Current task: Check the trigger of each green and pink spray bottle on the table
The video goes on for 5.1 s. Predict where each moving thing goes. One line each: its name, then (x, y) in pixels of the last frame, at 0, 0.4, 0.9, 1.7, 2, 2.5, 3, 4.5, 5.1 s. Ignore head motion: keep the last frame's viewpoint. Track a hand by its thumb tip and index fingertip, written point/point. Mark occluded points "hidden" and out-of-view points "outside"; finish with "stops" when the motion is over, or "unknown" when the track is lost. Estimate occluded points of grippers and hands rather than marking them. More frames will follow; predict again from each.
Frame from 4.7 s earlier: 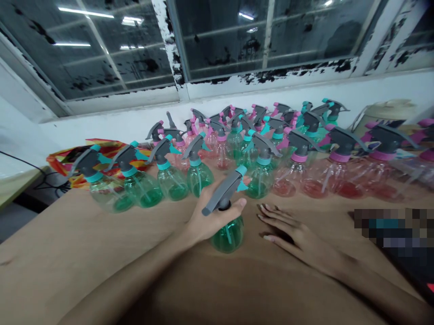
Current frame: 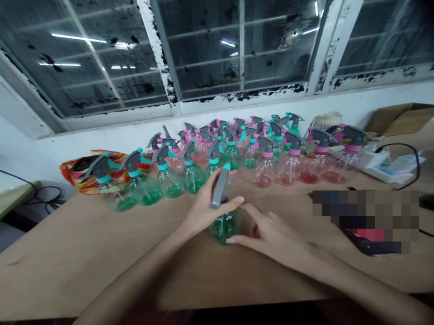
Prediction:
green spray bottle: (224, 214) (218, 210) (216, 199) stops
left hand: (243, 199)/(233, 171) (224, 191)/(231, 175) (225, 180)/(230, 172) (224, 184)/(229, 183) (225, 187)/(230, 185) (227, 189)/(233, 173) (226, 188)/(230, 182) (225, 181)/(226, 185) (219, 188)/(226, 178)
right hand: (232, 238)/(235, 210) (227, 232)/(230, 207) (244, 196)/(243, 191) (245, 201)/(240, 191) stops

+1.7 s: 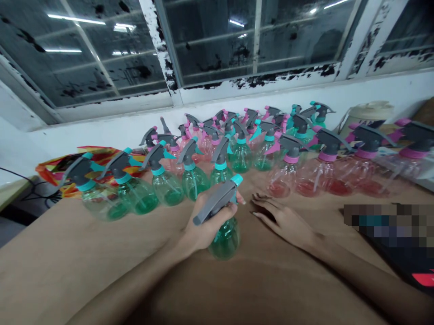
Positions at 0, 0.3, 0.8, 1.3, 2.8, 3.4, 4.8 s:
left hand: (236, 205)/(242, 202) (237, 210)/(244, 207) (240, 211)/(248, 188) (239, 211)/(244, 202) (237, 201)/(238, 206) (228, 207)/(237, 193) (230, 203)/(235, 201)

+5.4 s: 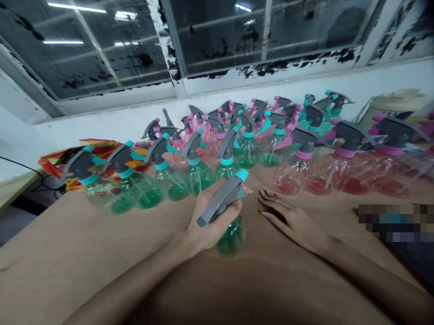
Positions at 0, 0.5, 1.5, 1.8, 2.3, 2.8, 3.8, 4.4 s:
green spray bottle: (229, 223) (229, 221) (229, 223) (228, 224) (229, 222) (244, 211) (260, 169) (261, 164)
left hand: (238, 201)/(248, 196) (241, 200)/(246, 192) (240, 200)/(247, 186) (241, 199)/(247, 186) (241, 194)/(242, 191) (257, 180)/(252, 176) (244, 216)/(241, 204) (244, 220)/(243, 211)
right hand: (266, 215)/(258, 200) (266, 215)/(258, 200) (266, 215)/(258, 198) (264, 215)/(256, 199) (251, 255)/(242, 209) (237, 241)/(251, 201) (254, 182)/(269, 163) (286, 179)/(285, 168)

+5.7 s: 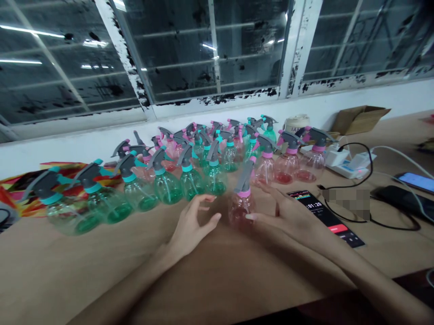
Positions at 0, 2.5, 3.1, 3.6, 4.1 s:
pink spray bottle: (243, 205) (216, 212) (208, 214) (202, 213) hidden
left hand: (216, 214)/(214, 201) (220, 196)/(227, 185) (213, 199)/(216, 194) (206, 199)/(206, 199) unknown
right hand: (251, 217)/(251, 185) (345, 221)/(396, 198) (245, 219)/(241, 217) (226, 226)/(219, 223) (225, 229)/(216, 220)

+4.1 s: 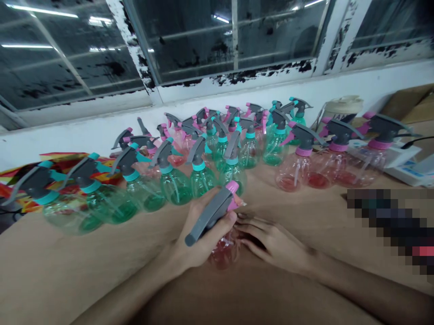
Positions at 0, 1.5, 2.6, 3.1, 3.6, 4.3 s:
right hand: (245, 243)/(233, 230) (247, 242)/(235, 225) stops

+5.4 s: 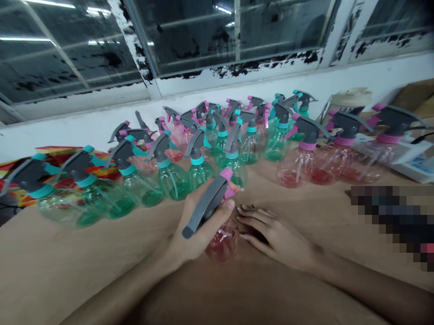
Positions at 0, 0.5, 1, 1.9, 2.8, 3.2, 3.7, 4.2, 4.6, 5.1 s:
pink spray bottle: (218, 227) (218, 225) (220, 227) (243, 242) (248, 231) (271, 183) (270, 171) (267, 163) stops
left hand: (232, 202)/(235, 197) (229, 200)/(230, 197) (230, 200)/(233, 190) (263, 211)/(263, 196) (242, 244)/(234, 202) (226, 246)/(229, 225) (229, 249)/(231, 226) (228, 248)/(231, 225) (228, 246)/(232, 223) (227, 243)/(230, 222)
right hand: (246, 237)/(235, 221) (246, 237)/(235, 222) (248, 238)/(238, 220) (277, 273)/(264, 224) (247, 262)/(257, 217) (273, 202)/(281, 176) (273, 187)/(282, 167) (274, 182)/(283, 164) (277, 178)/(286, 160) (313, 165)/(324, 149)

